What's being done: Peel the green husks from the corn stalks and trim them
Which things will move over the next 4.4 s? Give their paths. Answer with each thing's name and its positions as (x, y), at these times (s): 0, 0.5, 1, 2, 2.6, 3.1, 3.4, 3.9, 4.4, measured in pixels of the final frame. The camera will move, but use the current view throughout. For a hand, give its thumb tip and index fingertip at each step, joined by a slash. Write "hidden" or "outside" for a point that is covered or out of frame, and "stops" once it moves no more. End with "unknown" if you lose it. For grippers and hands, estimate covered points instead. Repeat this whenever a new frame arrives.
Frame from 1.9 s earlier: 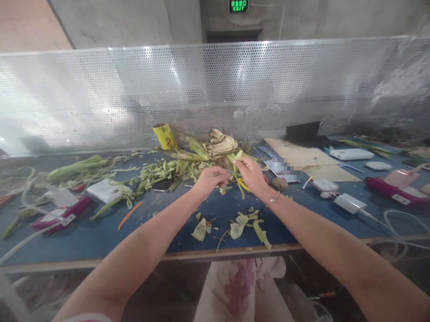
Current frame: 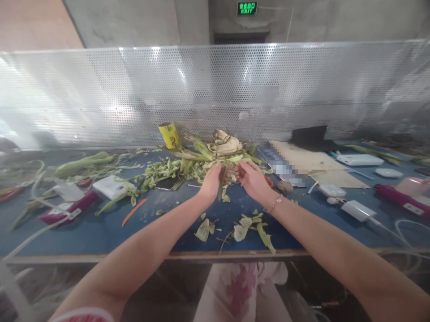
green corn stalk with husk: (227, 170) (229, 166) (227, 175) (230, 181) (226, 187) (227, 186) (230, 188) (228, 184) (226, 175)
left hand: (221, 161)/(229, 170) (228, 165)/(230, 172) (230, 168)/(230, 176) (223, 166)/(228, 176) (230, 174)/(232, 182) unknown
right hand: (239, 162)/(241, 168) (235, 164)/(236, 170) (237, 163)/(235, 165) (227, 185)/(224, 182) (232, 185)/(220, 169) (223, 192)/(219, 183) (235, 176)/(229, 178) (235, 174)/(233, 174) (238, 167)/(238, 167)

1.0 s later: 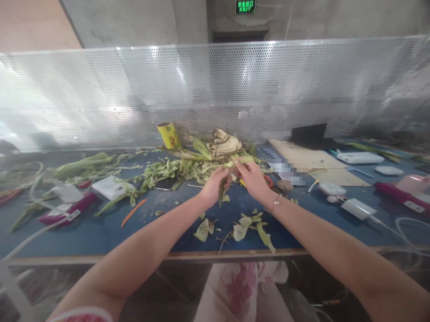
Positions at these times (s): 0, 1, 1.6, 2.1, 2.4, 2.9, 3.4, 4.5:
green corn stalk with husk: (226, 174) (229, 181) (225, 187) (226, 186) (229, 187) (227, 183) (225, 174) (228, 180)
right hand: (235, 163)/(234, 164) (226, 185)/(222, 181) (231, 184)/(219, 168) (222, 192)/(217, 183) (233, 176)/(228, 177) (234, 173)/(231, 173) (237, 167)/(237, 166) (237, 171)/(234, 170)

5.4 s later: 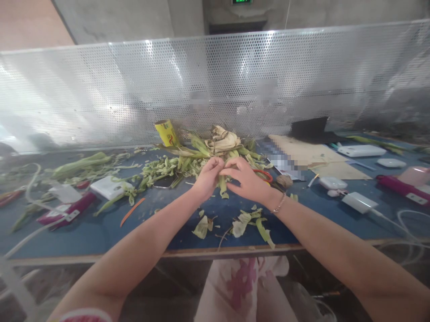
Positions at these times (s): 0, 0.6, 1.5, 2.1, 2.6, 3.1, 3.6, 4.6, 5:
green corn stalk with husk: (223, 179) (224, 175) (224, 170) (224, 170) (224, 172) (223, 176) (221, 181) (224, 187) (228, 188)
left hand: (226, 163)/(222, 167) (224, 167)/(221, 167) (225, 172)/(224, 162) (224, 170)/(226, 164) (225, 170)/(229, 166) (226, 165)/(229, 167) (225, 167)/(223, 165) (230, 164)/(225, 172) (234, 171)/(233, 176)
right hand: (227, 183)/(220, 177) (228, 170)/(228, 173) (231, 163)/(235, 163) (230, 167)/(232, 166) (231, 164)/(233, 165) (233, 164)/(230, 165) (235, 172)/(222, 167) (230, 169)/(232, 175) (229, 167)/(234, 169)

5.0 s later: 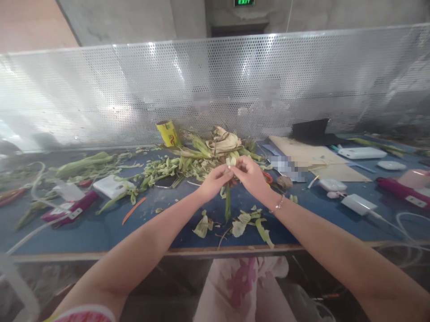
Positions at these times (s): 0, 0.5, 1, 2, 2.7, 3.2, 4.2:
green corn stalk with husk: (228, 188) (228, 188) (227, 187) (224, 192) (224, 192) (221, 193) (216, 194)
left hand: (234, 172)/(233, 176) (232, 169)/(231, 175) (232, 170)/(231, 174) (234, 173)/(232, 186) (235, 175)/(234, 181) (233, 172)/(229, 176) (232, 175)/(228, 174)
right hand: (230, 168)/(235, 169) (235, 163)/(235, 168) (236, 162)/(238, 160) (237, 169)/(227, 165) (234, 163)/(238, 173) (235, 164)/(234, 167) (227, 173)/(228, 177)

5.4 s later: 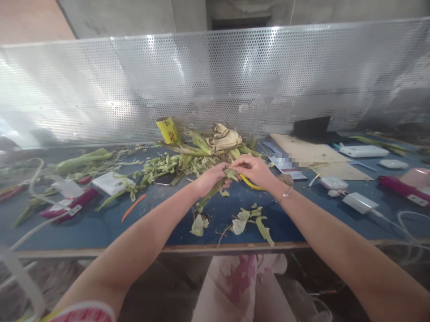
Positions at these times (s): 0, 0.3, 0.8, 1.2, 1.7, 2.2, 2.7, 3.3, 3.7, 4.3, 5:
green corn stalk with husk: (216, 188) (219, 188) (218, 187) (219, 184) (220, 183) (221, 181) (221, 180) (221, 180) (223, 174) (235, 171) (237, 170)
left hand: (230, 181)/(233, 170) (233, 181)/(232, 170) (232, 179)/(230, 168) (234, 172)/(226, 170) (230, 170)/(230, 169) (231, 170)/(232, 167) (231, 169)/(232, 168) (231, 167)/(229, 169) (228, 163)/(222, 167) unknown
right hand: (234, 169)/(232, 168) (236, 170)/(233, 170) (236, 170)/(232, 170) (235, 169)/(233, 169) (235, 167)/(234, 168) (236, 166)/(234, 166) (236, 166)/(233, 168) (236, 166)/(234, 164) (242, 154)/(242, 159) (241, 156)/(242, 163) (240, 159)/(237, 161)

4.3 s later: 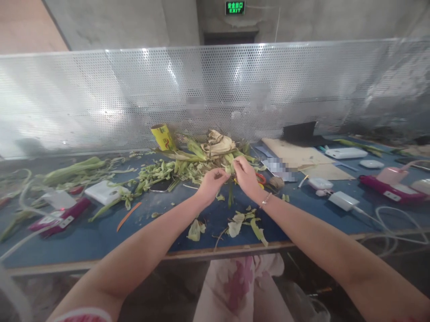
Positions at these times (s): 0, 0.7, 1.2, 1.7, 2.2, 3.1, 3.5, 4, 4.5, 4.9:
green corn stalk with husk: (230, 176) (231, 175) (233, 178) (222, 176) (221, 182) (218, 179) (219, 176) (221, 176) (226, 173) (221, 174)
right hand: (235, 162)/(235, 168) (234, 164)/(231, 166) (234, 163)/(231, 166) (225, 170)/(222, 172) (225, 167)/(224, 170) (230, 167)/(228, 169) (225, 169)/(232, 179) (223, 169)/(234, 179) (233, 161)/(238, 173) (226, 168)/(232, 178)

